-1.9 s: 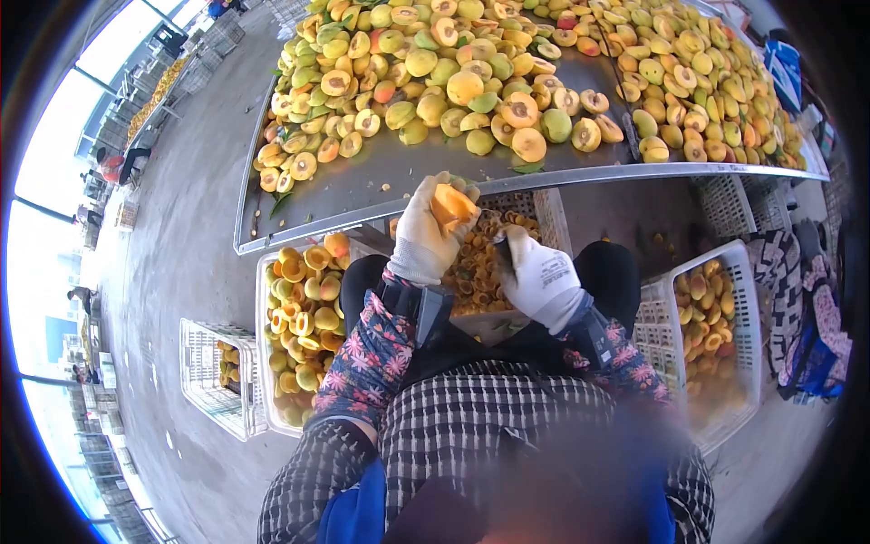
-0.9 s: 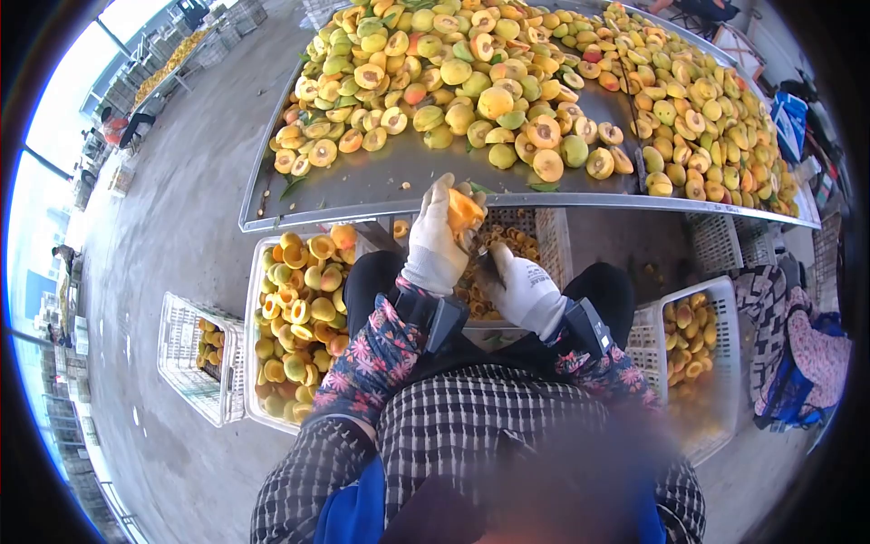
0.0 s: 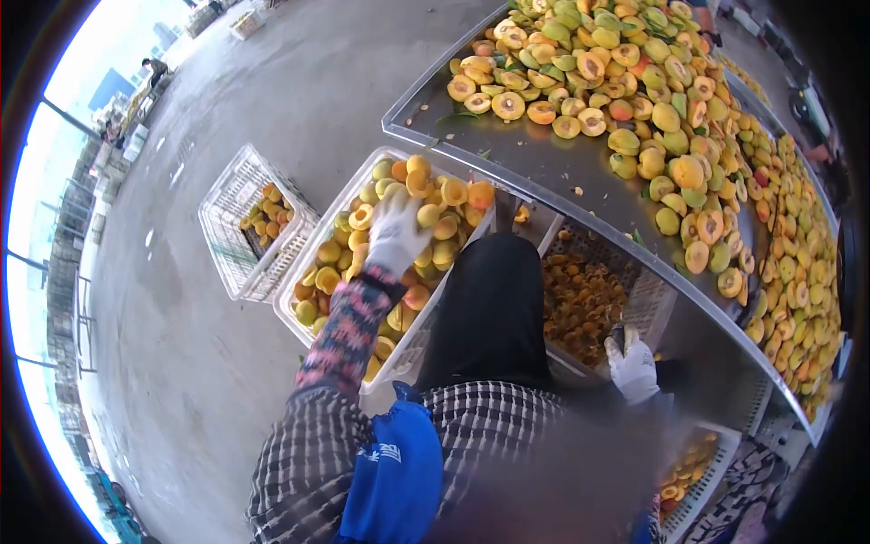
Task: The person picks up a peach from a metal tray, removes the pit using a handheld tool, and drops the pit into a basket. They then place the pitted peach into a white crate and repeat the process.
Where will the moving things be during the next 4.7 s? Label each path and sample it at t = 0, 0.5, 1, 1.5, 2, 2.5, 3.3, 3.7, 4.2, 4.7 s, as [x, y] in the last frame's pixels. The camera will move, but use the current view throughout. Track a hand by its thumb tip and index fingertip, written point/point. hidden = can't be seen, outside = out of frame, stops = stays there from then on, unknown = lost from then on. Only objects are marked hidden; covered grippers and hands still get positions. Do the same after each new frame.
metal pitting tool: [617, 335] [614, 337] [609, 337] [609, 338] [609, 339] [602, 335] stops
left hand: [432, 229]/[420, 197] [462, 223]/[465, 190] [388, 302]/[389, 266] [360, 339]/[350, 310] [384, 245]/[381, 233] [407, 199]/[398, 191] [354, 267]/[344, 250] [346, 247]/[336, 228] [329, 263]/[324, 266] [498, 226]/[505, 219]
right hand: [610, 343]/[624, 328] [605, 343]/[620, 327] [600, 343]/[613, 332] [603, 353]/[612, 342] [599, 347]/[611, 338] [596, 344]/[605, 330] [596, 346]/[606, 325] [593, 342]/[594, 325] [591, 340]/[600, 326] [589, 342]/[602, 327]

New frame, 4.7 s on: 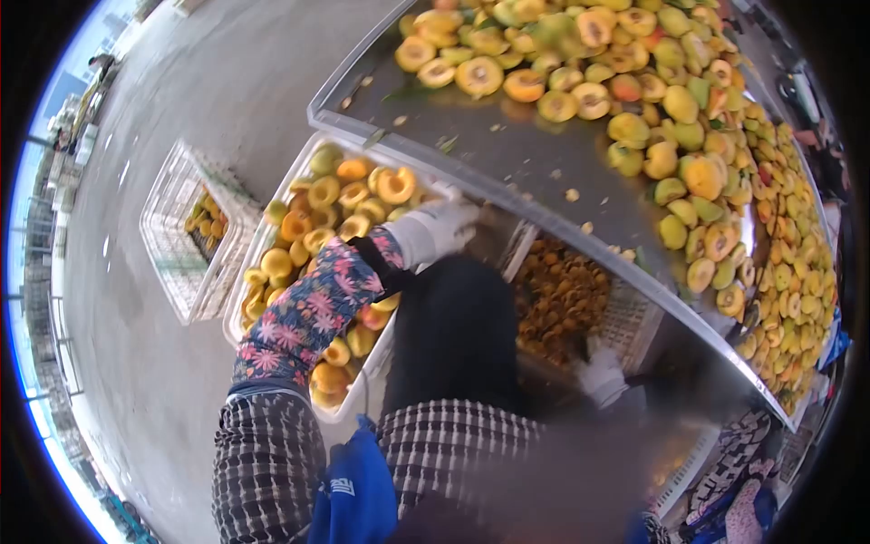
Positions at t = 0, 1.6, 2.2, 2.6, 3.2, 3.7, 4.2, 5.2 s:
left hand: [466, 240]/[475, 227] [531, 226]/[533, 215] [366, 190]/[355, 170] [332, 170]/[325, 149] [292, 236]/[273, 215] [281, 257]/[274, 239] [312, 233]/[300, 210] [400, 234]/[405, 215]
right hand: [573, 360]/[587, 341] [570, 377]/[577, 351] [563, 373]/[578, 346] [563, 367]/[578, 347] [564, 363]/[576, 347] [564, 358]/[578, 337] [566, 359]/[578, 341] [562, 369]/[573, 348]

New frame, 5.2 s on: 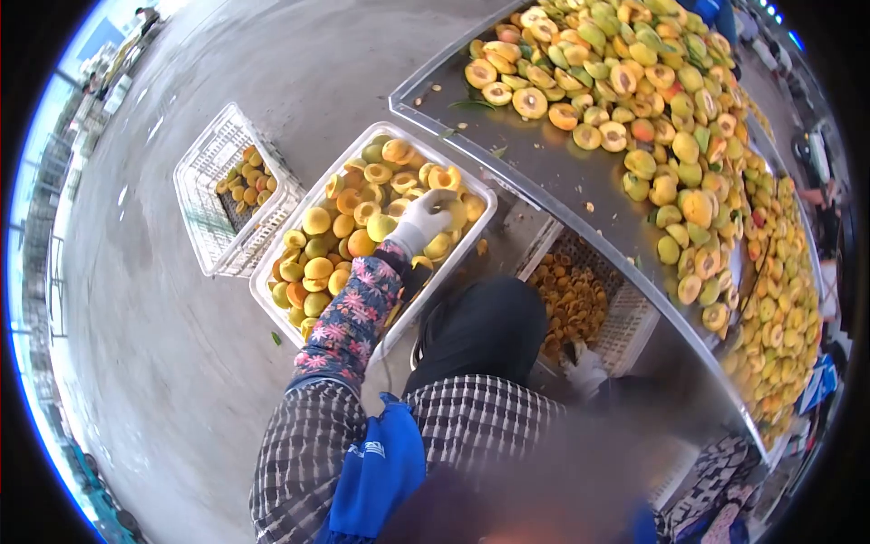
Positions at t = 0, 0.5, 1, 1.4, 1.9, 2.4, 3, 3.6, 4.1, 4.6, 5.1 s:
metal pitting tool: [570, 352] [567, 349] [569, 350] [569, 349] [573, 350] [573, 350] [575, 356] [590, 363] [678, 361] [652, 331] [657, 345]
yellow peach half: [689, 288] [689, 288] [689, 288] [689, 288] [689, 288] [689, 288] [689, 288] [693, 298] [685, 282] [659, 293] [654, 311]
left hand: [447, 217]/[452, 203] [472, 224]/[470, 210] [330, 318]/[331, 300] [353, 357]/[355, 342] [294, 280]/[281, 266] [270, 272]/[254, 262] [310, 212]/[291, 191] [699, 312]/[706, 284] [709, 277]/[707, 264] [687, 263]/[683, 283] [685, 279]/[678, 305]
right hand: [562, 362]/[573, 345] [561, 356]/[569, 341] [560, 357]/[569, 337] [559, 354]/[569, 338] [562, 356]/[573, 339] [562, 356]/[573, 338] [569, 366]/[580, 348] [586, 371]/[590, 357] [668, 381]/[670, 368] [644, 346]/[655, 328] [652, 359]/[636, 364]

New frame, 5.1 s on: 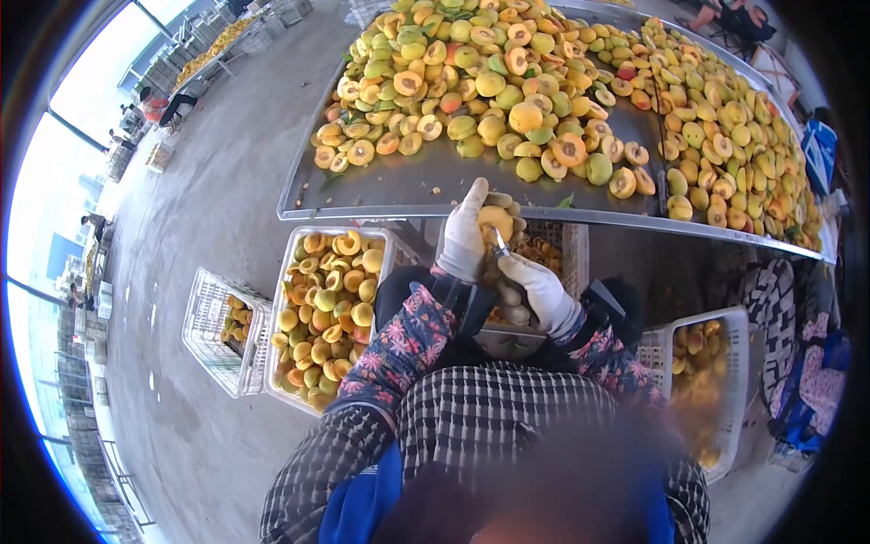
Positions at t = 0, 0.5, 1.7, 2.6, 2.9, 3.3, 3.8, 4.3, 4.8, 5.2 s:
metal pitting tool: [500, 246] [522, 259] [524, 283] [562, 238] [547, 235] [536, 247] [536, 254] [536, 262] [535, 269] [551, 257]
orange peach half with dark center: [568, 150] [568, 150] [568, 150] [532, 190] [535, 206] [531, 217] [530, 214] [535, 232] [544, 232] [505, 221]
left hand: [479, 182]/[503, 203] [467, 183]/[496, 204] [415, 174]/[402, 148] [510, 163]/[533, 160] [510, 175]/[532, 177] [510, 189]/[529, 192] [523, 206]/[536, 199] [529, 203]/[542, 218] [537, 203]/[550, 216] [477, 182]/[500, 190]
right hand: [505, 260]/[495, 274] [531, 270]/[519, 287] [520, 298]/[523, 300] [556, 266]/[565, 248] [539, 249]/[549, 235] [531, 263]/[538, 247] [537, 258]/[530, 245] [530, 274]/[525, 259] [542, 259]/[532, 282] [559, 262]/[543, 279]

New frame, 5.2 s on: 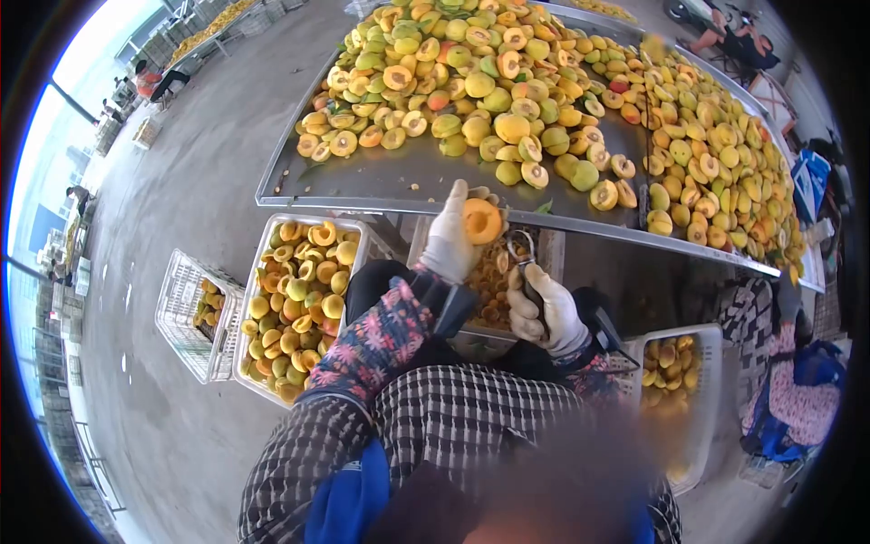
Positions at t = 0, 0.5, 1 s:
metal pitting tool: [523, 261] [518, 278] [503, 280]
orange peach half with dark center: [480, 222] [236, 315] hidden
left hand: [455, 181]/[478, 190] [228, 297]/[234, 296] [283, 316]/[269, 301]
right hand: [531, 266]/[514, 282] [517, 287]/[514, 295] [501, 287]/[501, 298]

